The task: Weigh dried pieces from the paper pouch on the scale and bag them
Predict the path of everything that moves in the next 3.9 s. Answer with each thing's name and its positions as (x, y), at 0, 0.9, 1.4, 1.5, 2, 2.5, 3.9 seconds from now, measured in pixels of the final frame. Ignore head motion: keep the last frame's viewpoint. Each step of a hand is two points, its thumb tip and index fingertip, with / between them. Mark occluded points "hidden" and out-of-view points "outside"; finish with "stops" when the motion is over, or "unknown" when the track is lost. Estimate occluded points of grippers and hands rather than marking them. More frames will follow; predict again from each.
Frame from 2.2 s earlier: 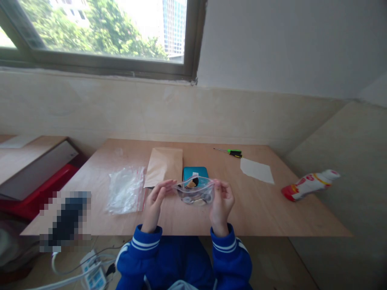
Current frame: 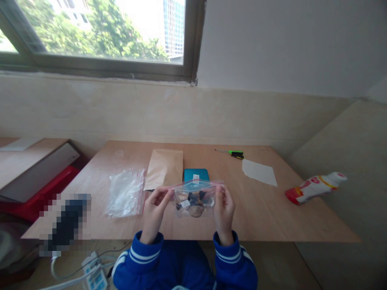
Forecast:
clear zip bag with dried pieces: (194, 199) (182, 202) (187, 201) (186, 200) (187, 202) (189, 200) (183, 202)
left hand: (173, 191)/(172, 192) (160, 191)/(161, 193) (166, 193)/(165, 193) (166, 192)/(165, 193) (169, 193)/(168, 194) (176, 196)/(176, 196) (172, 192)/(174, 193)
right hand: (218, 187)/(211, 186) (202, 192)/(199, 193) (208, 191)/(205, 195) (207, 191)/(204, 193) (207, 192)/(206, 196) (196, 196)/(198, 183) (187, 188)/(183, 195)

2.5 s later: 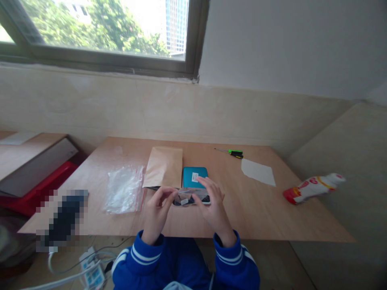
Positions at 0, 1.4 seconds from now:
right hand: (196, 194)/(198, 181) (186, 185)/(182, 193)

